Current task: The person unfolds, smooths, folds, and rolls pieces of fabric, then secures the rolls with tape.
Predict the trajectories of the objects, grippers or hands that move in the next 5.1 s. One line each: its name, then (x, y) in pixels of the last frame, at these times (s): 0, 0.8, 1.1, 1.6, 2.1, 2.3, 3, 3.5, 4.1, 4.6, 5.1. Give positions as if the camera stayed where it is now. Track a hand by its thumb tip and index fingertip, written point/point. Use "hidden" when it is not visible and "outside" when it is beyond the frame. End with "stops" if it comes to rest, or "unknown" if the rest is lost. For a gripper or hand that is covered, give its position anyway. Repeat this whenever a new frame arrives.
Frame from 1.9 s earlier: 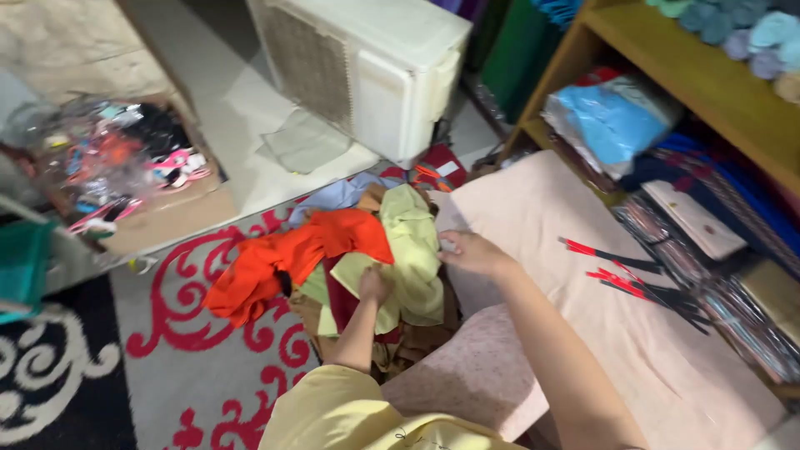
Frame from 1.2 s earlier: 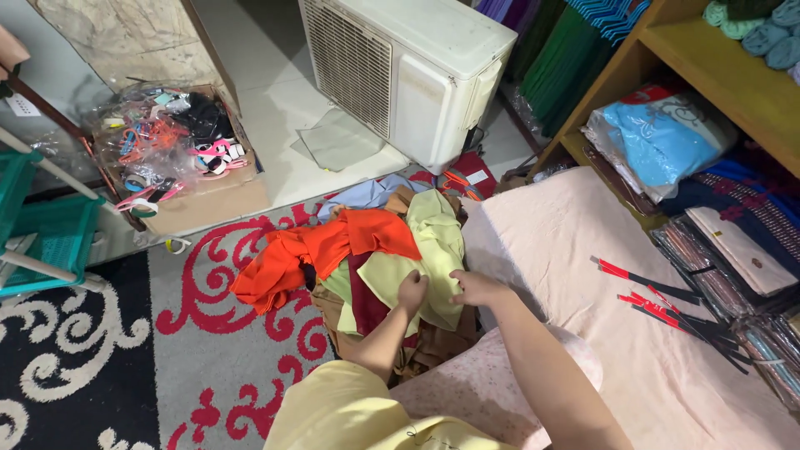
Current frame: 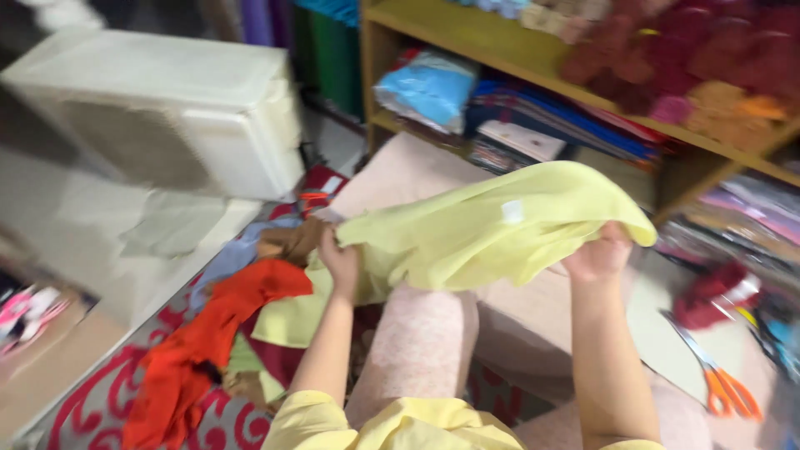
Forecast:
pale yellow-green fabric scarf: (462, 238) (555, 264) (564, 269) (577, 265) (530, 260) (522, 260) (539, 267) (519, 272) (518, 263) (525, 264) (523, 267)
left hand: (348, 240)/(343, 224) (530, 229)/(536, 211) (553, 273)/(538, 271) (580, 287)/(571, 286) (569, 314)/(565, 298) (564, 300)/(561, 296) (522, 198)/(505, 190) (461, 216)/(460, 207) (577, 282)/(579, 281) (589, 287)/(595, 274) (632, 284)/(638, 278)
right hand: (610, 220)/(590, 194) (691, 298)/(661, 300) (608, 296)/(648, 279) (614, 286)/(611, 278) (623, 285)/(617, 281) (640, 287)/(635, 286) (634, 309)/(636, 291) (622, 325)/(634, 314) (579, 322)/(579, 313) (619, 307)/(622, 291) (630, 286)/(633, 281)

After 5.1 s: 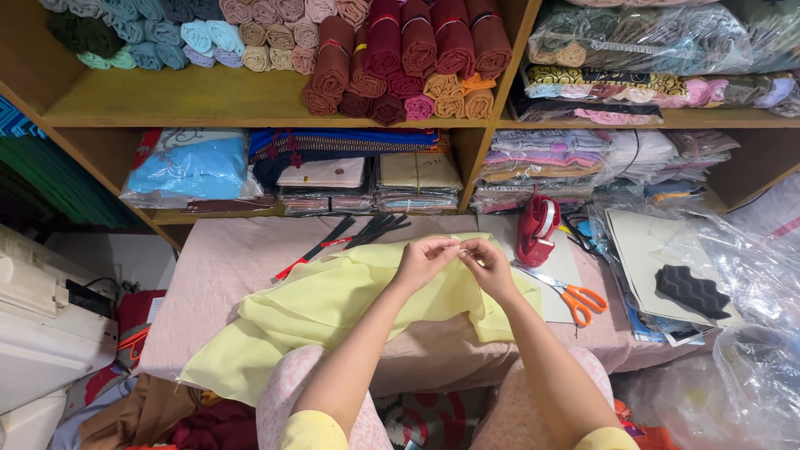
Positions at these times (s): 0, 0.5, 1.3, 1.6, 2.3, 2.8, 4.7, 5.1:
pale yellow-green fabric scarf: (369, 288) (365, 288) (364, 286) (364, 287) (409, 290) (395, 283) (273, 380) (329, 445)
left hand: (455, 252)/(457, 243) (456, 265)/(462, 256) (451, 258)/(451, 248) (448, 261)/(438, 255) (415, 256)/(410, 258) (305, 260)/(295, 249) outside outside
right hand: (457, 252)/(456, 246) (451, 259)/(454, 254) (462, 248)/(464, 249) (465, 245)/(466, 244) (504, 230)/(503, 228) (587, 225)/(581, 226) unknown

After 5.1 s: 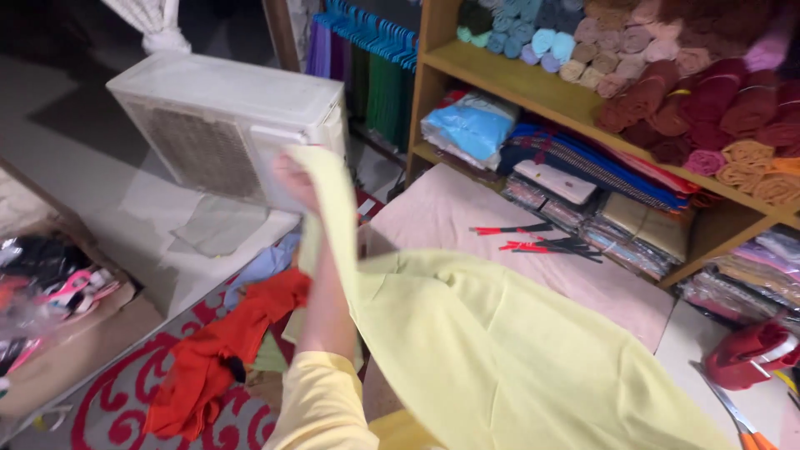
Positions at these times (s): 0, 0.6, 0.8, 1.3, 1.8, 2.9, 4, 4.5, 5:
pale yellow-green fabric scarf: (488, 344) (585, 360) (589, 370) (586, 370) (584, 368) (588, 340) (649, 274) (635, 303) (699, 244)
left hand: (298, 150)/(297, 153) (662, 284)/(668, 278) (664, 293)/(665, 290) (664, 296)/(661, 295) (665, 294)/(663, 290) (626, 230)/(631, 231) (505, 60)/(514, 53) (509, 71)/(512, 70) (446, 97)/(454, 87)

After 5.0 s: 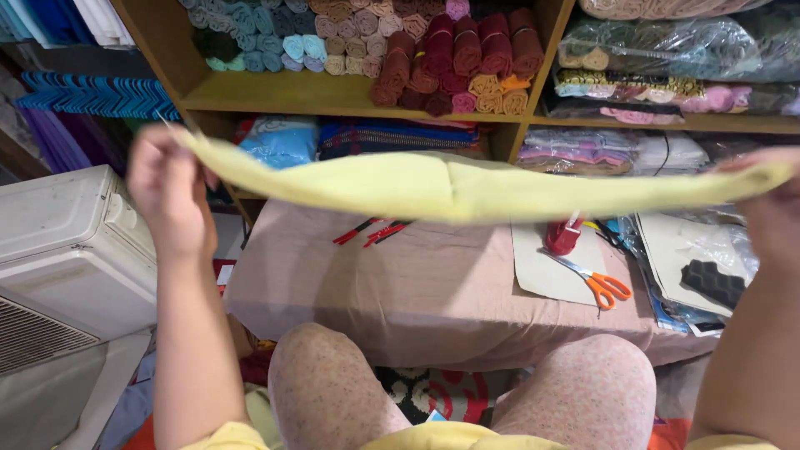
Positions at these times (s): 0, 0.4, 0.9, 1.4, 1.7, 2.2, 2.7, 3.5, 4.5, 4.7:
pale yellow-green fabric scarf: (450, 188) (440, 265) (438, 263) (436, 252) (436, 262) (434, 262) (431, 255) stops
left hand: (188, 156)/(191, 144) (275, 295)/(286, 290) (287, 279)/(295, 276) (337, 198)/(333, 202) (361, 232)/(344, 224) (337, 216)/(337, 233) (336, 278)/(329, 262) (338, 290)/(336, 283) (324, 250)/(325, 250) (335, 231)/(332, 240)
right hand: (718, 206)/(714, 188) (634, 305)/(621, 291) (616, 288)/(608, 290) (541, 212)/(541, 213) (512, 236)/(526, 226) (522, 233)/(535, 231) (534, 289)/(538, 287) (537, 285)/(526, 284) (539, 258)/(541, 257) (526, 239)/(529, 244)

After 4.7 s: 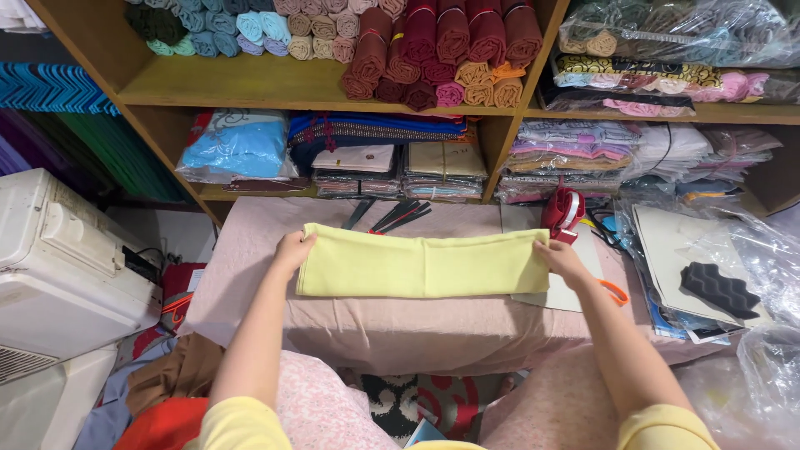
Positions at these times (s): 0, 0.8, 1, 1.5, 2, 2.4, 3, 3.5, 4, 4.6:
left hand: (318, 236)/(315, 245) (314, 290)/(303, 247) (316, 307)/(327, 257) (309, 256)/(321, 248) (304, 225)/(305, 232) (314, 245)/(304, 245) (312, 244)/(301, 247) (326, 271)/(299, 238) (388, 297)/(402, 285) (421, 284)/(422, 275)
right hand: (533, 242)/(536, 246) (528, 278)/(545, 254) (526, 294)/(521, 261) (537, 260)/(534, 246) (549, 228)/(544, 235) (519, 251)/(529, 254) (528, 246)/(534, 252) (524, 258)/(535, 239) (458, 301)/(454, 279) (454, 279)/(452, 261)

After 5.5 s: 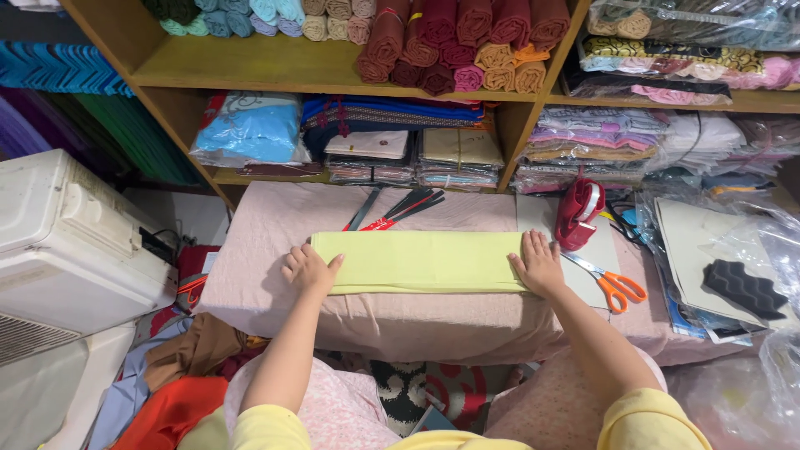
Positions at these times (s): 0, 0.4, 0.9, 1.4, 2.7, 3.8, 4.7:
pale yellow-green fabric scarf: (422, 261) (420, 258) (438, 262) (477, 263) (489, 265) (488, 277) (480, 260)
left hand: (343, 255)/(309, 247) (344, 268)/(316, 260) (374, 228)/(364, 212) (478, 264)/(473, 244) (447, 294)/(440, 239) (469, 283)/(467, 270) (434, 208)/(435, 216)
right hand: (507, 250)/(525, 230) (500, 261)/(502, 226) (484, 248)/(477, 241) (499, 241)/(491, 251) (520, 268)/(542, 254) (496, 274)/(488, 240) (494, 239)/(504, 233)

